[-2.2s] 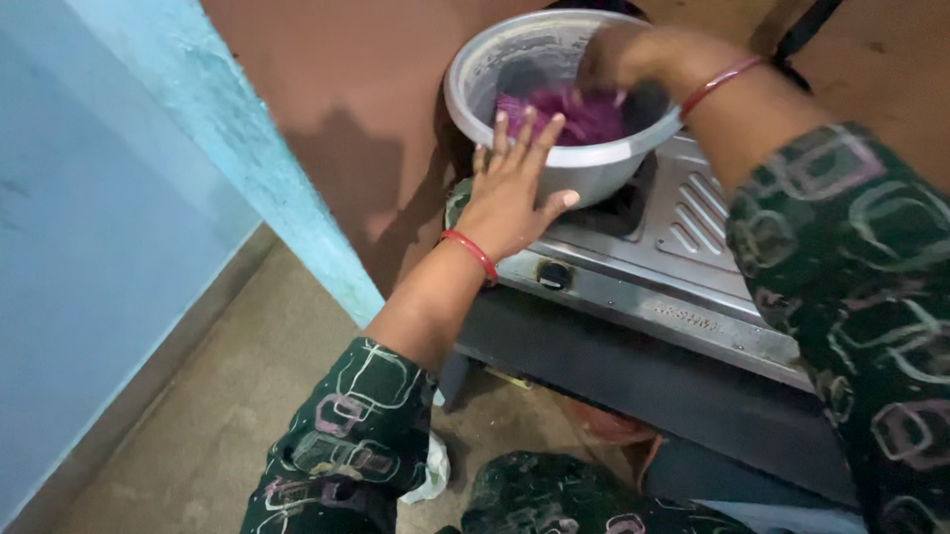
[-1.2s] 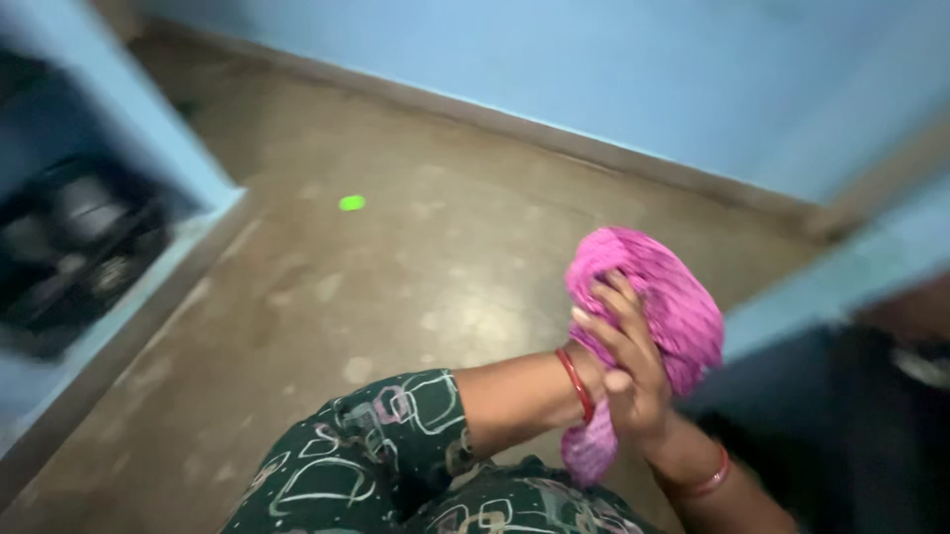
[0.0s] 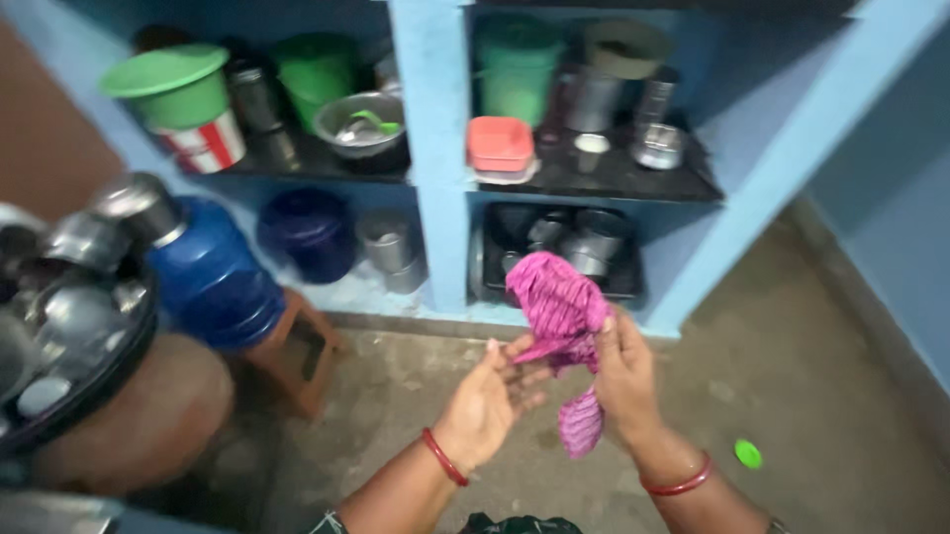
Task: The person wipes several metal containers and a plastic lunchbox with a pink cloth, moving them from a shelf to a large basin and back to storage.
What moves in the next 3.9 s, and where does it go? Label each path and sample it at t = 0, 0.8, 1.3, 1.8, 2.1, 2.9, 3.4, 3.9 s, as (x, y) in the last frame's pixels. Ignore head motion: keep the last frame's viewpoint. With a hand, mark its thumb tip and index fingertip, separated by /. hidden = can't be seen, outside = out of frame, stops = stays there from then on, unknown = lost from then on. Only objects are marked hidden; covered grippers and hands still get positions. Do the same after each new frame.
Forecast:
pink cloth: (561, 314) (401, 318) (419, 284) (480, 209) (604, 192) (627, 144) (466, 150) (340, 196)
pink plastic lunchbox: (500, 144) (500, 144) (500, 144) (500, 144) (500, 144) (536, 145) (439, 167) (352, 194)
left hand: (492, 339)/(535, 338) (398, 309)/(422, 297) (412, 260)/(423, 255) (475, 196)/(492, 203) (496, 201)/(501, 215) (501, 171)/(500, 176) (432, 197)/(415, 192) (342, 250)/(314, 224)
right hand: (608, 323)/(591, 305) (410, 334)/(382, 303) (483, 218)/(480, 223) (496, 220)/(477, 186) (616, 187)/(617, 163) (634, 151)/(645, 128) (485, 152)/(482, 130) (340, 245)/(326, 234)

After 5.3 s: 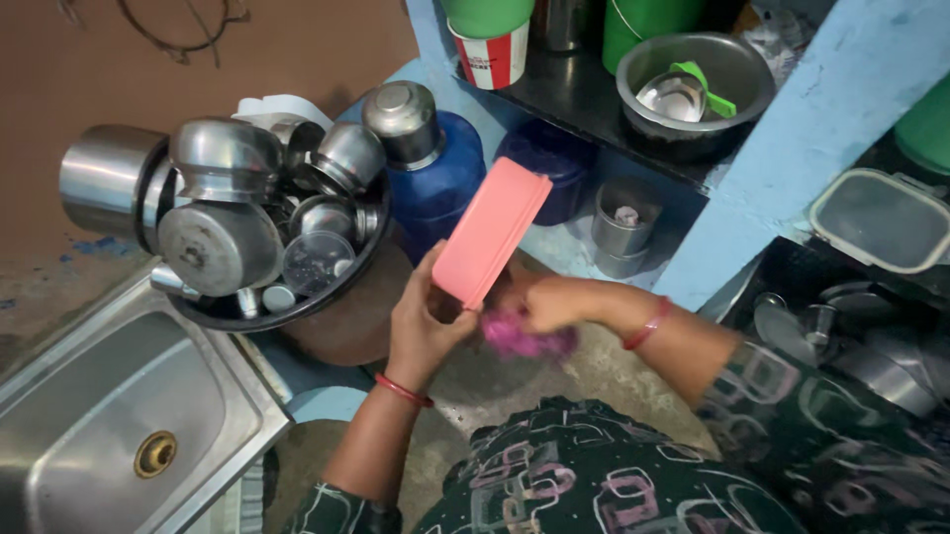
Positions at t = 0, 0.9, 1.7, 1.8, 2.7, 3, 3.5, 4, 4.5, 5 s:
pink cloth: (520, 335) (528, 224) (564, 232) (551, 227) (649, 248) (772, 254) (776, 320) (778, 340) (785, 358) (808, 320)
pink plastic lunchbox: (491, 233) (547, 252) (595, 242) (658, 250) outside outside (799, 8) (803, 41) stops
clear lunchbox lid with white rim: (882, 220) (882, 220) (882, 220) (882, 220) (882, 220) (882, 220) (882, 220) (882, 220) (853, 219) (823, 210)
left hand: (474, 304)/(438, 242) (485, 302)/(477, 254) (510, 282)/(491, 228) (528, 296)/(520, 230) (653, 242)/(624, 162) (606, 154)/(556, 122) (613, 65)/(615, 77) (708, 221)/(701, 237) (705, 251)/(702, 261) (625, 260)/(632, 243)
right hand: (515, 338)/(503, 331) (487, 274)/(483, 250) (575, 292)/(565, 260) (549, 311)/(547, 276) (655, 249)/(640, 218) (739, 296)/(723, 284) (803, 322)/(779, 306) (798, 336)/(791, 326) (809, 369)/(796, 343) (833, 322)/(812, 299)

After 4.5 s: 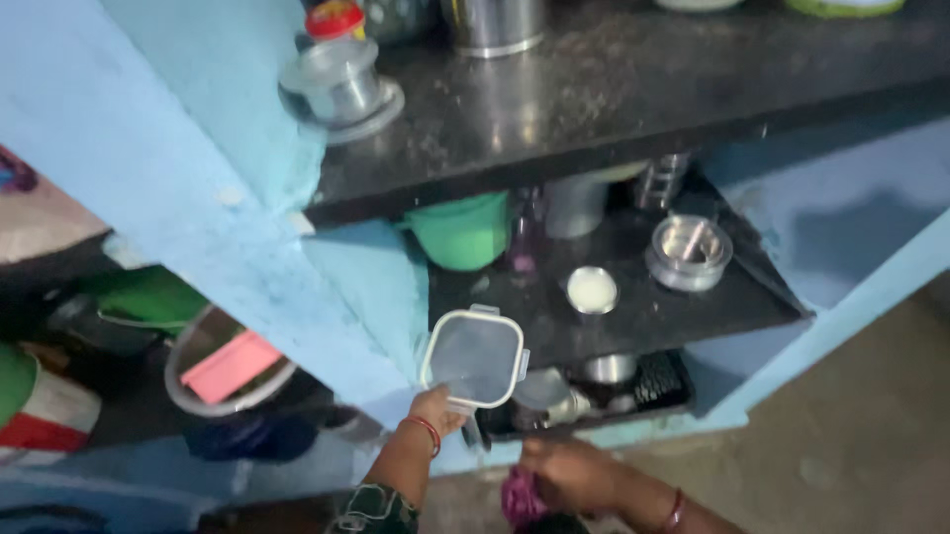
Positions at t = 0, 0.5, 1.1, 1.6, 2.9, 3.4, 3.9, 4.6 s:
pink cloth: (521, 495) (495, 477) outside outside (295, 517) (423, 475) (461, 473) (463, 456)
clear lunchbox lid with white rim: (473, 357) (383, 466) outside outside outside outside (210, 325) (287, 306)
left hand: (448, 384)/(455, 388) (364, 487)/(362, 462) outside outside outside outside (189, 357)/(195, 355) (280, 395)/(281, 386)
right hand: (541, 491)/(521, 472) (511, 465)/(488, 454) outside outside (334, 524)/(290, 524) (453, 514)/(435, 512) (483, 456)/(458, 458) (473, 445)/(471, 439)

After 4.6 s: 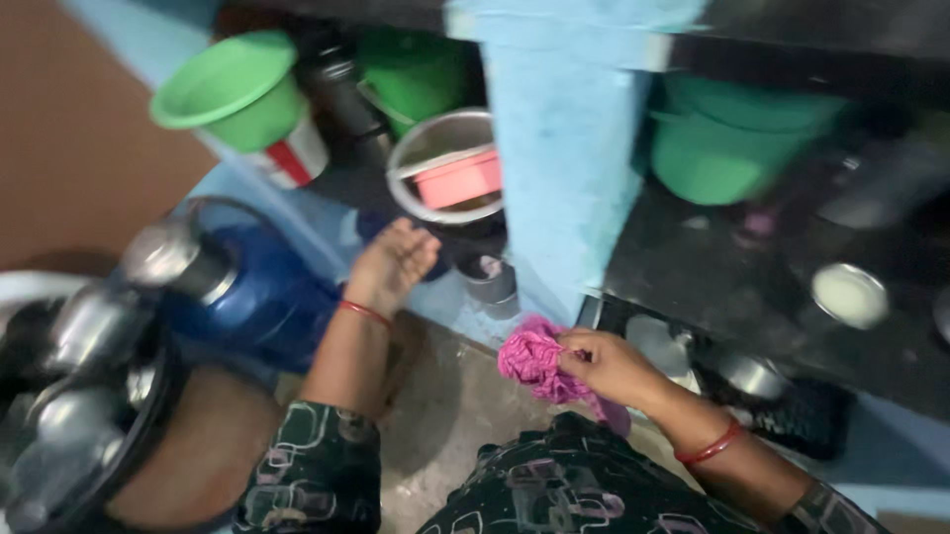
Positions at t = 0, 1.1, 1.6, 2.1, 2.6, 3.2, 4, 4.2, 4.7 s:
pink cloth: (542, 363) (330, 363) (293, 285) (303, 337) (277, 309) (362, 318) (325, 330) (329, 328) (330, 341)
straight-sided steel pot: (178, 261) (178, 261) (178, 261) (178, 261) (178, 261) (178, 261) (199, 258) (208, 255) (198, 259)
left hand: (402, 233)/(405, 226) (328, 320)/(359, 313) (285, 330)/(259, 261) (249, 300)/(260, 270) (169, 299)/(192, 298) (267, 368)/(288, 303) (222, 236)/(161, 208) (229, 244)/(174, 208) (233, 249)/(187, 205)
right hand: (557, 360)/(554, 353) (347, 302)/(331, 293) (287, 248)/(295, 234) (306, 315)/(317, 274) (373, 268)/(391, 256) (333, 283)/(319, 285) (344, 313)/(329, 304) (344, 313)/(330, 302) (352, 324)/(334, 318)

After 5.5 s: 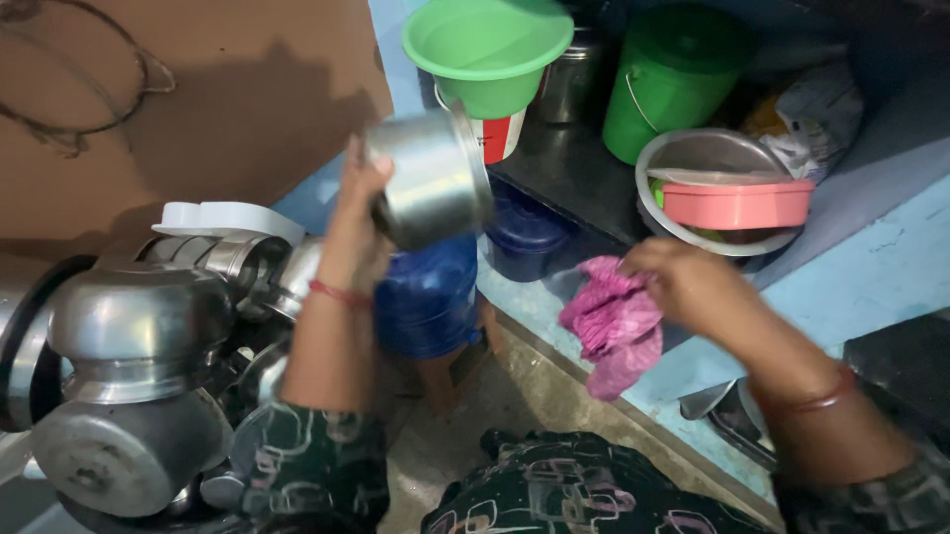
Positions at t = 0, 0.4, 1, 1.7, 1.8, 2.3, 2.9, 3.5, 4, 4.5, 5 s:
pink cloth: (616, 322) (652, 212) (654, 326) (592, 404) (588, 473) outside outside outside outside outside outside
straight-sided steel pot: (427, 178) (508, 290) (593, 370) outside outside outside outside outside outside outside outside
left hand: (384, 167)/(377, 139) (431, 264)/(495, 256) (500, 344)/(553, 312) outside/(465, 421) outside/(430, 441) outside/(304, 524) outside outside outside outside outside
right hand: (653, 278)/(623, 264) (710, 229)/(714, 201) (565, 365)/(536, 314) (510, 489)/(469, 451) (496, 505)/(454, 467) outside outside outside outside outside outside

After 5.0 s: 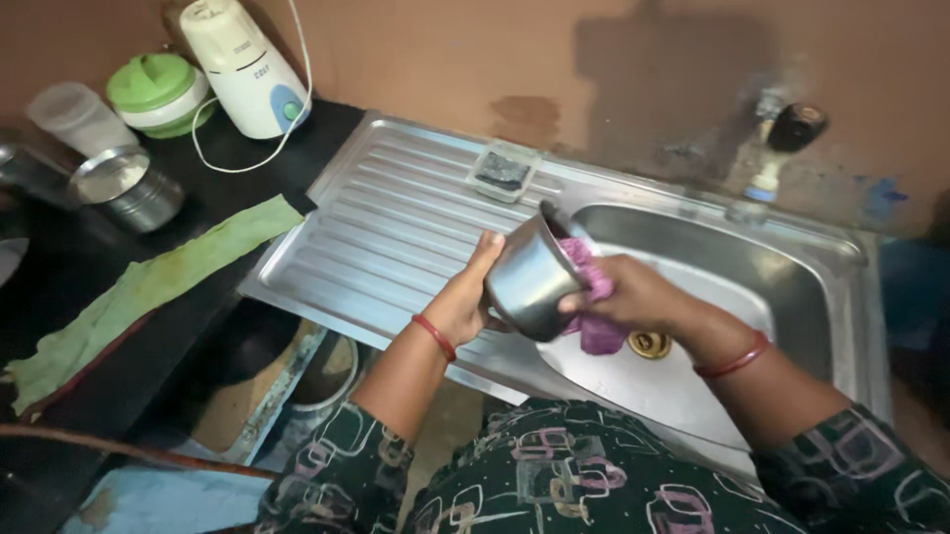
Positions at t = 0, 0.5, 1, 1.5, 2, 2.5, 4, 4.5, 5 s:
pink cloth: (594, 294) (604, 180) (558, 238) (614, 258) (779, 325) (840, 434) outside outside outside
straight-sided steel pot: (537, 274) (533, 307) (503, 236) (590, 279) (707, 337) (833, 343) outside outside outside
left hand: (501, 241)/(498, 238) (502, 284)/(499, 280) (481, 233)/(500, 263) (562, 212)/(572, 231) (667, 273)/(662, 263) (796, 275)/(780, 268) outside outside outside
right hand: (573, 311)/(571, 297) (575, 182)/(583, 178) (507, 312)/(523, 263) (524, 310)/(546, 275) (781, 263)/(712, 266) (898, 406)/(831, 351) outside outside outside

